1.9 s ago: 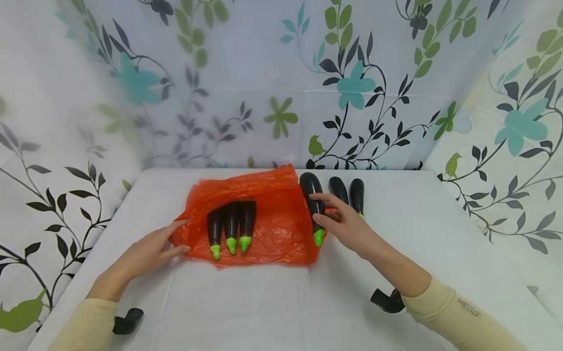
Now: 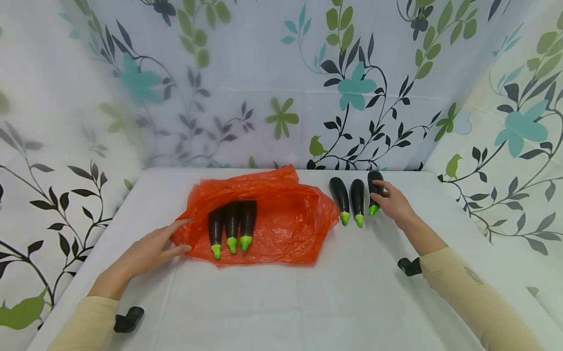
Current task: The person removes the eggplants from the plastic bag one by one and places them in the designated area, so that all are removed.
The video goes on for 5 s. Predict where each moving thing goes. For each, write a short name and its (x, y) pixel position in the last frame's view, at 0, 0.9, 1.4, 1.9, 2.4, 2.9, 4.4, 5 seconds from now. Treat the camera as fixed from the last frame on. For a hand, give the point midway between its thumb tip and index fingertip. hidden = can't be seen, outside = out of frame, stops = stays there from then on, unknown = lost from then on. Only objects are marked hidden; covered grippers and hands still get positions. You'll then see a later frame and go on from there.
dark eggplant with green stem: (376, 190) (371, 199) stops
right hand: (368, 186) (363, 196) (363, 197) (364, 196) (371, 187) (361, 183) (315, 205) (296, 206)

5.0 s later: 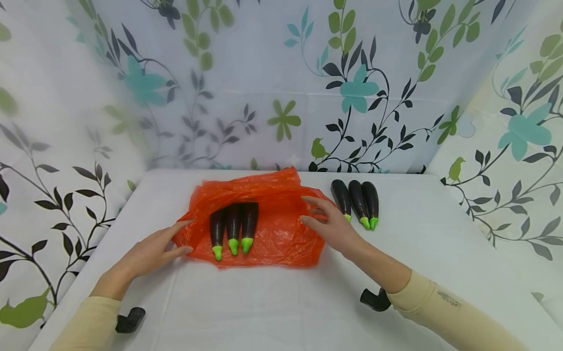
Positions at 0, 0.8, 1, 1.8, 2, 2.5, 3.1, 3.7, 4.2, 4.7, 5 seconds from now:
right hand: (297, 208) (277, 202) (274, 202) (262, 207) (260, 209) (251, 218) (243, 221) (238, 224) (238, 225) (240, 221) (245, 221)

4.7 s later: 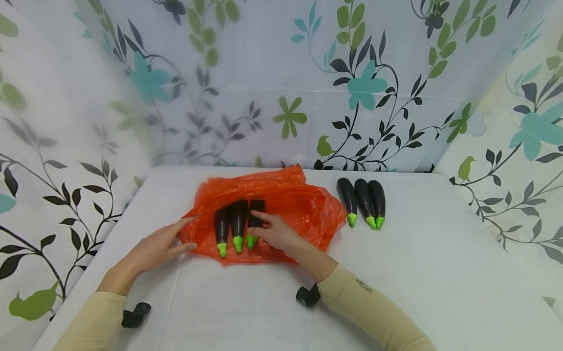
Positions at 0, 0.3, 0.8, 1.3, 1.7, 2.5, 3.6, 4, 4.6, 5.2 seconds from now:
dark eggplant with green stem: (256, 221) (260, 221) (264, 224) (278, 229) (299, 227) (355, 205) (391, 200) (395, 205) (393, 207) (388, 207)
right hand: (245, 219) (249, 219) (258, 223) (272, 230) (295, 228) (348, 200) (384, 192) (387, 197) stops

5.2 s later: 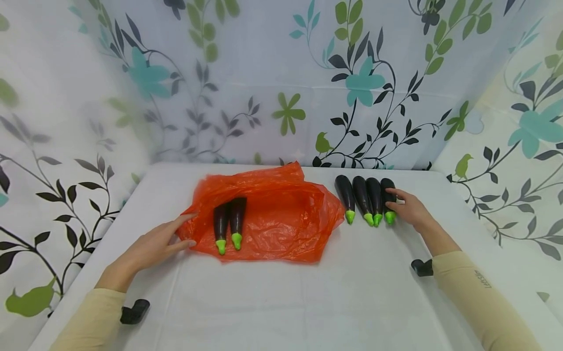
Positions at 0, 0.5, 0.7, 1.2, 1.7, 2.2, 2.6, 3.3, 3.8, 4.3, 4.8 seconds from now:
right hand: (381, 195) (388, 193) (388, 190) (381, 182) (360, 183) (338, 192) (321, 202) (300, 211) (279, 209) (246, 218) (234, 224)

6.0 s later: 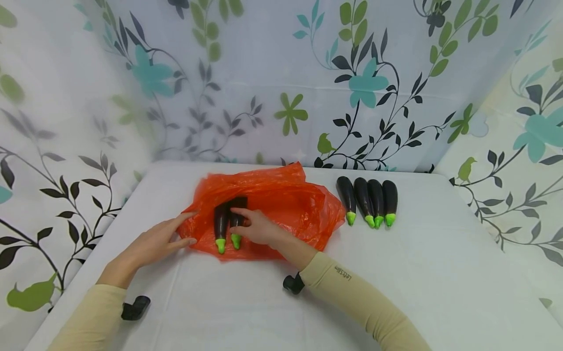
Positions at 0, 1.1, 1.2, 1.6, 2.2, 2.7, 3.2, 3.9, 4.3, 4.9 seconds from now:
dark eggplant with green stem: (237, 220) (236, 220) (236, 220) (241, 220) (251, 223) (263, 228) (292, 222) (330, 222) (346, 228) (362, 234)
right hand: (226, 219) (226, 220) (226, 219) (231, 219) (241, 225) (256, 228) (285, 221) (324, 223) (339, 227) (353, 230)

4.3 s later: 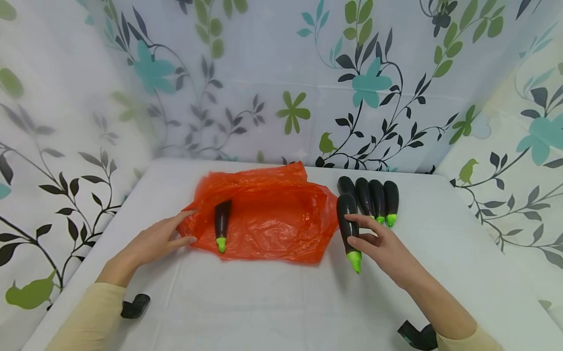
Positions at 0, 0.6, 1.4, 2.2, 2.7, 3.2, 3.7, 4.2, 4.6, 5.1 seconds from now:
dark eggplant with green stem: (349, 229) (364, 235) (365, 246) stops
right hand: (341, 227) (355, 230) (354, 242) (356, 238) (360, 227) (364, 206) (360, 203) (357, 202) (354, 198) (334, 190)

